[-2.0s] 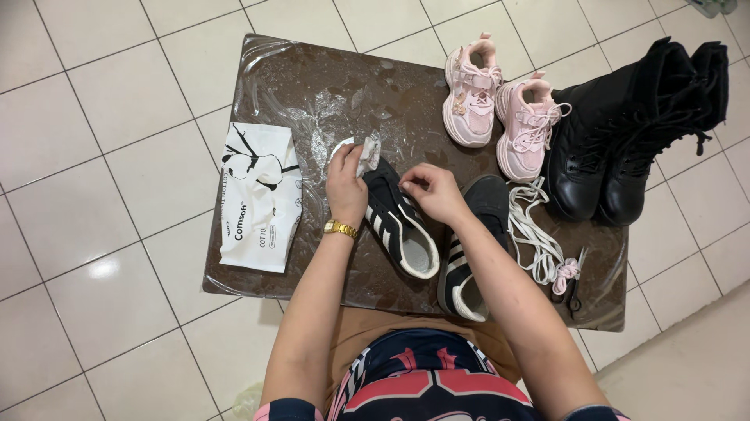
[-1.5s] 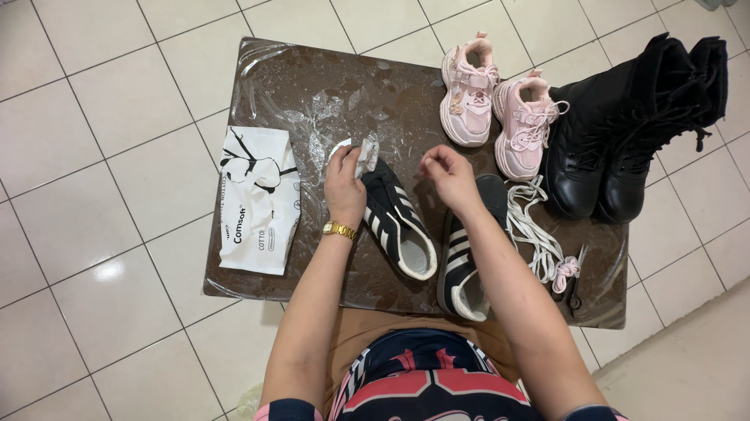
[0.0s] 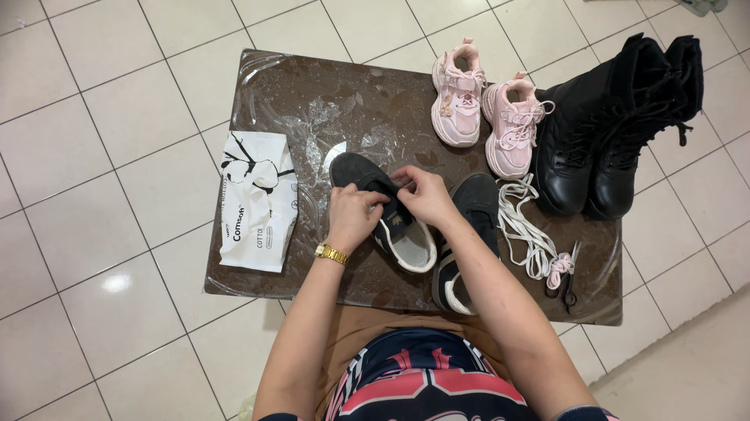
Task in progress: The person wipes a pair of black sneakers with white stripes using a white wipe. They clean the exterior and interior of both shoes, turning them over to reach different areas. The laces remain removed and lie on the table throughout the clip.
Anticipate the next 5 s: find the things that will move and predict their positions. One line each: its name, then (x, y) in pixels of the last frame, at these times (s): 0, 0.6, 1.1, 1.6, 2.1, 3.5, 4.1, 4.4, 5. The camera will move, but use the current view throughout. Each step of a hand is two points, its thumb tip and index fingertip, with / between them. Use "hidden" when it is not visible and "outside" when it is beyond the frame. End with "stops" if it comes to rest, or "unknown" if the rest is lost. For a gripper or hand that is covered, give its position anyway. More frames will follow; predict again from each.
black-handled scissors: (570, 280) (570, 280) (570, 280) (570, 280) (566, 263) (450, 226) (405, 201) stops
left hand: (380, 207)/(385, 203) (382, 191)/(374, 191) (382, 193)/(376, 191) (369, 178)/(368, 175) (372, 171)/(369, 169) (375, 172)/(372, 169) (386, 174)/(382, 170) (386, 174)/(383, 170) (394, 164)/(391, 160)
right hand: (402, 189)/(394, 176) (393, 189)/(391, 184) (393, 195)/(391, 190) (461, 202)/(464, 199) (566, 281)/(567, 277) (439, 242)/(446, 214) (406, 232)/(407, 207) stops

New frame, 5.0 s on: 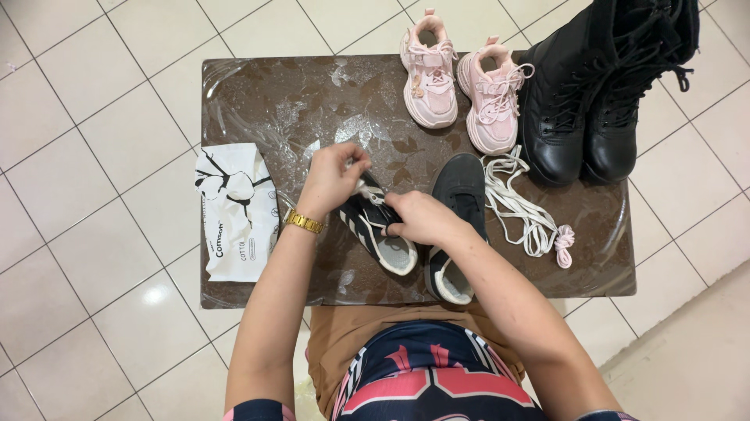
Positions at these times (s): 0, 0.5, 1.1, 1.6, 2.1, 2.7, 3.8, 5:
white wipe: hidden hidden (294, 161) (335, 182) (335, 157) (340, 166) (404, 219) (342, 166)
black-handled scissors: (377, 201) (558, 233) (607, 226) stops
left hand: (367, 163)/(363, 159) (375, 122)/(373, 110) (275, 139)/(279, 141) (336, 215)/(344, 189) (340, 181)/(349, 157) (350, 198)/(352, 172) (368, 215)/(393, 197) (349, 191)/(357, 169)
right hand: (386, 233)/(392, 210) (561, 234)/(575, 220) (562, 245)/(565, 219) (382, 265)/(386, 231) (380, 265)/(392, 217) (378, 267)/(392, 220) (397, 280)/(410, 269) (402, 265)/(410, 261)

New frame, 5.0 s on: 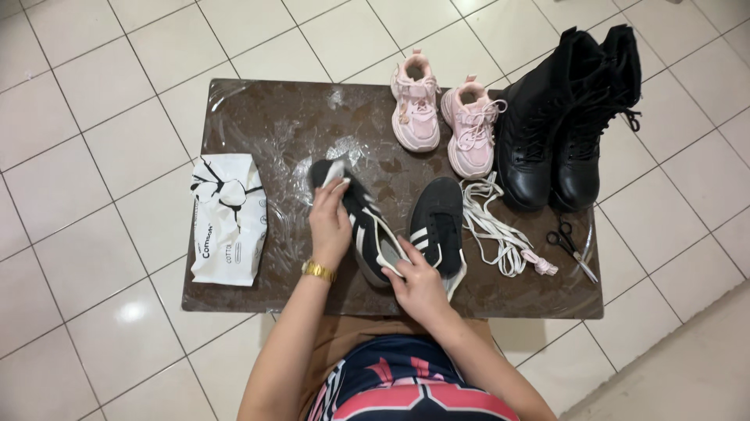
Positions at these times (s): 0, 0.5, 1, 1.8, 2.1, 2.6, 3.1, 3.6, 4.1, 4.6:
black sneaker with white stripes: (363, 223) (356, 204) stops
black sneaker with white stripes: (437, 236) (437, 236) (431, 241) (499, 230) (447, 248) (443, 256) (430, 217) (421, 201) (422, 205) (418, 218)
white wipe: (335, 172) (366, 205) (401, 188) (406, 173) (426, 163) (418, 172) (416, 212) hidden hidden hidden
left hand: (340, 195)/(349, 176) (353, 226)/(367, 215) (399, 215)/(401, 191) (392, 195)/(396, 171) (420, 206)/(435, 172) (401, 197)/(415, 173) (403, 236)/(404, 210) (431, 243)/(429, 236) (442, 195)/(444, 190) (409, 248)/(419, 237)
right hand: (385, 268)/(392, 264) (419, 275)/(404, 243) (452, 256)/(453, 239) (542, 249)/(546, 233) (477, 258)/(473, 236) (480, 264)/(474, 243) (444, 243)/(440, 214) (438, 205)/(435, 195) (446, 202)/(444, 193) (448, 189)/(447, 186)

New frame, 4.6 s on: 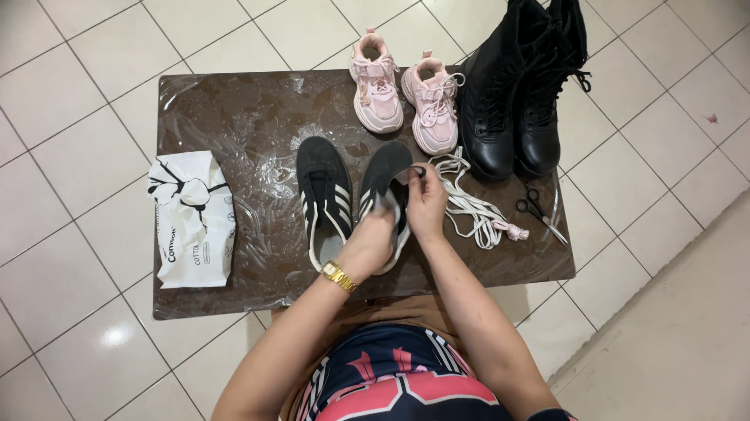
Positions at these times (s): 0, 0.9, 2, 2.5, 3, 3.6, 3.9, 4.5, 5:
black sneaker with white stripes: (384, 201) (382, 194) (374, 188) (376, 182) (375, 182) (382, 184) (378, 180) (377, 176) (368, 186)
white wipe: hidden (384, 217) hidden hidden (400, 202) (399, 219) (399, 226) (348, 215) (378, 224)
left hand: (380, 233)/(390, 221) (382, 243)/(384, 225) (383, 201)/(386, 194) (393, 235)/(392, 231) (389, 198)/(393, 192) (399, 241)/(399, 237) (394, 234)/(404, 229) (348, 210)/(353, 199) (369, 221)/(373, 209)
right hand: (412, 170)/(411, 167) (410, 171)/(410, 169) (375, 263)/(413, 209) (380, 260)/(414, 206) (380, 258)/(414, 204) (380, 256)/(414, 203) (384, 255)/(410, 200) (402, 249)/(419, 199) (388, 252)/(403, 213)

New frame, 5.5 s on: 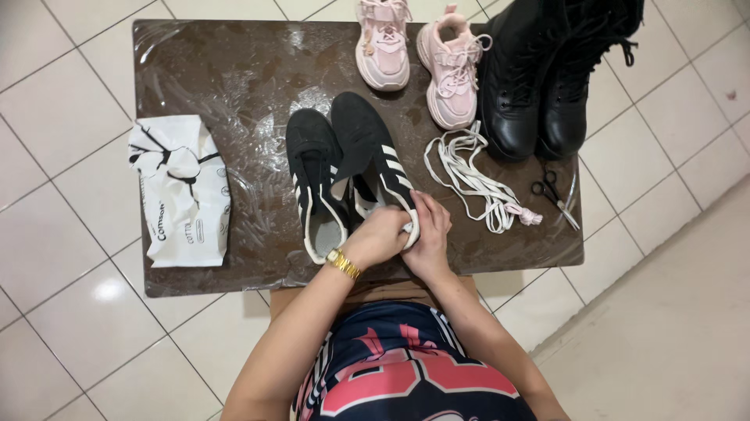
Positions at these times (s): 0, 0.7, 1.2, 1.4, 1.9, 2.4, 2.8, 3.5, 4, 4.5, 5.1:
black sneaker with white stripes: (373, 170) (378, 166) (380, 166) (380, 170) (392, 164) (386, 163) stops
white wipe: (408, 227) (411, 223) (413, 221) (412, 221) (412, 223) (412, 225) (342, 203) (346, 213) (365, 205) (373, 206) (362, 216)
left hand: (406, 233)/(403, 227) (382, 173)/(380, 159) (410, 223)/(413, 221) (389, 168)/(384, 162) (423, 215)/(421, 212) (425, 208)/(423, 212) (333, 198)/(349, 187) (338, 203)/(334, 191) (357, 217)/(356, 201) (367, 213)/(367, 206) (365, 244)/(362, 222)
right hand: (399, 232)/(414, 192) (400, 237)/(420, 191) (400, 231)/(425, 190) (397, 231)/(422, 187) (399, 233)/(433, 189) (406, 238)/(430, 188) (424, 227)/(455, 181) (374, 212)/(362, 199) (381, 217)/(378, 193) (383, 221)/(389, 212) (383, 222)/(375, 210)

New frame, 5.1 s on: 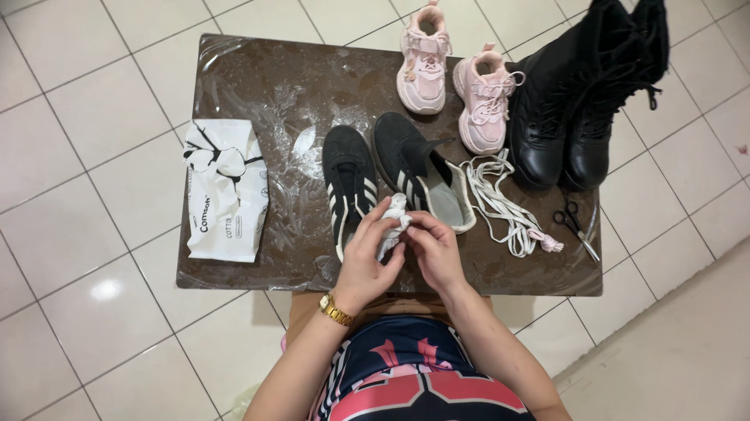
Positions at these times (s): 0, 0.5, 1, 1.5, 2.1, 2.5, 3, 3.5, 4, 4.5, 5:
black sneaker with white stripes: (349, 191) (352, 196) (351, 195) (350, 200) (344, 189) (344, 188) (345, 192) (342, 197) (348, 187) (347, 185) (324, 194)
white wipe: (394, 222) (353, 240) (358, 241) (365, 241) hidden hidden hidden hidden hidden hidden (367, 235)
left hand: (397, 247)/(396, 226) (346, 257)/(349, 243) (356, 263)/(358, 259) (359, 270)/(363, 258) (361, 214)/(353, 182) (358, 214)/(346, 199) (361, 193)/(365, 178) (367, 193)/(361, 185) (351, 236)/(350, 235) (352, 200)/(354, 195) (365, 246)/(366, 235)
right hand: (411, 230)/(404, 218) (373, 250)/(358, 226) (369, 246)/(362, 224) (359, 193)/(345, 156) (362, 208)/(355, 161) (374, 209)/(356, 156) (380, 207)/(355, 160) (380, 212)/(352, 168) (379, 200)/(363, 153) (343, 255)/(377, 191) (366, 261)/(378, 195)

